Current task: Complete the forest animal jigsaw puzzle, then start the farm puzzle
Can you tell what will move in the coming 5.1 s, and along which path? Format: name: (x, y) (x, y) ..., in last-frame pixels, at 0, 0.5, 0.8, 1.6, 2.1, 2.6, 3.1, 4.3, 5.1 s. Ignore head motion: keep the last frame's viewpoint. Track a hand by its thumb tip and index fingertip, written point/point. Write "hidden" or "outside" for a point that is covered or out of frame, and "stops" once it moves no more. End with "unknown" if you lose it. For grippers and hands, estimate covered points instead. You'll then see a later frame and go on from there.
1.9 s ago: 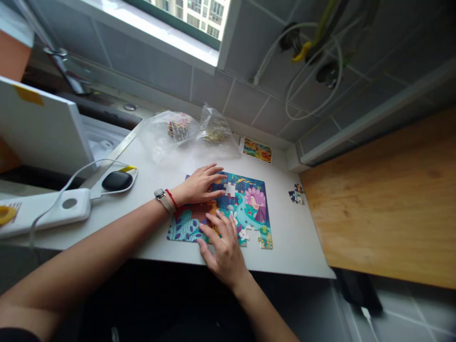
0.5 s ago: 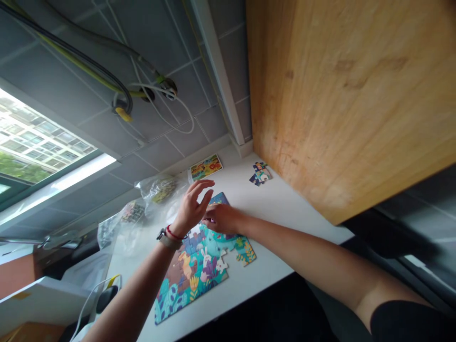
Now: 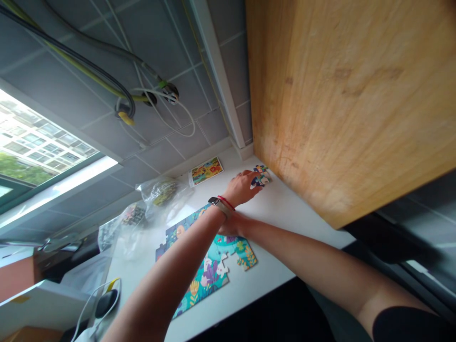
white and teal puzzle piece: (265, 180) (265, 181) (264, 181) (259, 180) (187, 218) (166, 261) (152, 272) (168, 281) (164, 274)
left hand: (260, 188)/(261, 175) (260, 185)/(262, 182) (258, 186)/(261, 183) (254, 185)/(256, 178) (185, 231)/(184, 218) (164, 274)/(160, 266) (150, 286)/(146, 279) (166, 296)/(162, 286) (161, 292)/(157, 278)
right hand: (210, 225)/(205, 218) (213, 228)/(209, 225) (211, 229)/(211, 227) (213, 230)/(209, 229) (202, 226)/(204, 228) (203, 225)/(208, 222) (204, 224)/(209, 219) (198, 226)/(210, 218) (210, 216)/(210, 213)

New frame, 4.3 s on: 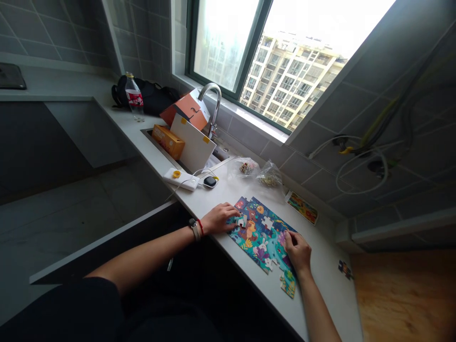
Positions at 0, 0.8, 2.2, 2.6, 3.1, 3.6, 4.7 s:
white and teal puzzle piece: (242, 221) (242, 216) (282, 273) (277, 273) (277, 271) (277, 269) (274, 267)
right hand: (286, 231)/(284, 233) (289, 234)/(285, 231) (278, 278)/(290, 276) (272, 279)/(286, 275) (275, 282)/(276, 269) stops

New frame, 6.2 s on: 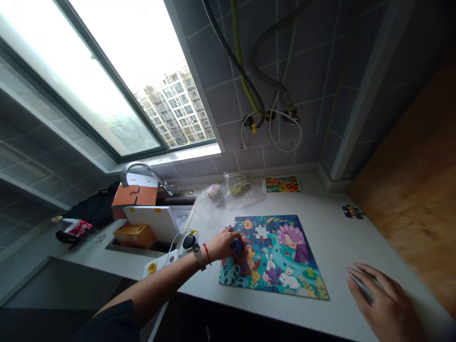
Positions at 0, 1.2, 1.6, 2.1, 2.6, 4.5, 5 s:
dark blue corner puzzle piece: (238, 245) (258, 235) (258, 233) (230, 223) (228, 220) stops
blue and orange puzzle piece: (353, 212) (353, 212) (353, 212) (353, 212) (353, 212) (351, 207) (334, 211)
left hand: (233, 256)/(240, 241) (254, 249)/(262, 235) (257, 237)/(259, 228) (227, 226)/(229, 221) (226, 224)/(232, 224) (247, 221)/(251, 222) (248, 222)/(252, 222)
right hand: (349, 278)/(346, 269) (352, 276)/(347, 270) (351, 277)/(347, 270) (350, 278)/(347, 270) (350, 278)/(347, 270) (342, 212)/(341, 205) (329, 213)/(329, 213)

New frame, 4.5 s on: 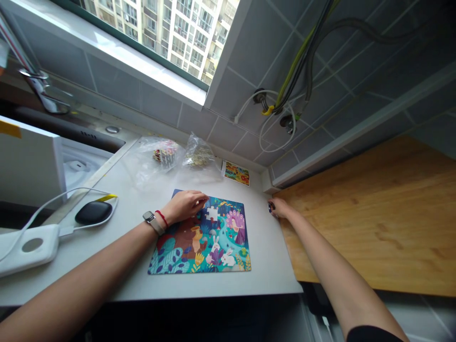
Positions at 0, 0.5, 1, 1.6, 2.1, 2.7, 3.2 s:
blue and orange puzzle piece: (271, 206) (267, 208) (209, 208) (209, 207) (209, 205) (210, 205) (213, 211)
left hand: (204, 201)/(207, 202) (204, 201)/(207, 202) (205, 201)/(207, 202) (205, 202)/(208, 202) (204, 202)/(207, 203) (208, 216)/(206, 209) (207, 217)/(205, 210)
right hand: (267, 208)/(267, 203) (266, 208)/(265, 208) (213, 213)/(209, 209) (210, 212)/(213, 207) (209, 212)/(216, 207) (212, 212)/(211, 211) (215, 217)/(210, 208)

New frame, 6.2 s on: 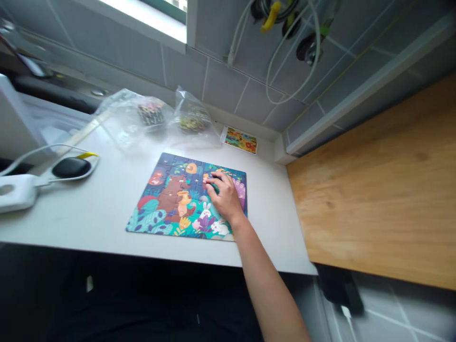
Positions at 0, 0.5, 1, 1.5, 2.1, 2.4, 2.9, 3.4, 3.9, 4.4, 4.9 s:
black earbud: hidden (104, 181) (95, 183) stops
right hand: (208, 183)/(203, 181) (208, 183)/(205, 182) (208, 184)/(204, 182) (207, 185)/(204, 181) (202, 191)/(206, 175) (200, 192)/(206, 175) (211, 193)/(213, 176) (212, 193)/(215, 175) (211, 192)/(215, 176) (182, 201)/(184, 181) (239, 222)/(243, 201)

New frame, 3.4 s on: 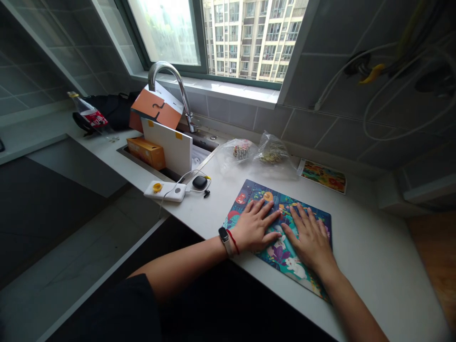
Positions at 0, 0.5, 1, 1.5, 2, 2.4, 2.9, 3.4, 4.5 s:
forest animal jigsaw puzzle: (279, 233) (279, 233) (279, 233) (279, 233) (277, 227) (296, 237) (299, 238) (299, 237) (310, 244)
left hand: (281, 236)/(279, 211) (255, 224)/(252, 202) (248, 217)/(252, 202) (248, 222)/(253, 212) (249, 230)/(254, 223) (251, 228)/(256, 223) stops
right hand: (284, 224)/(288, 207) (284, 224)/(288, 208) (257, 224)/(259, 206) (318, 271)/(323, 246) (284, 258)/(288, 231) (306, 269)/(309, 240) (291, 253)/(297, 230) (275, 234)/(279, 212) (300, 228)/(299, 221)

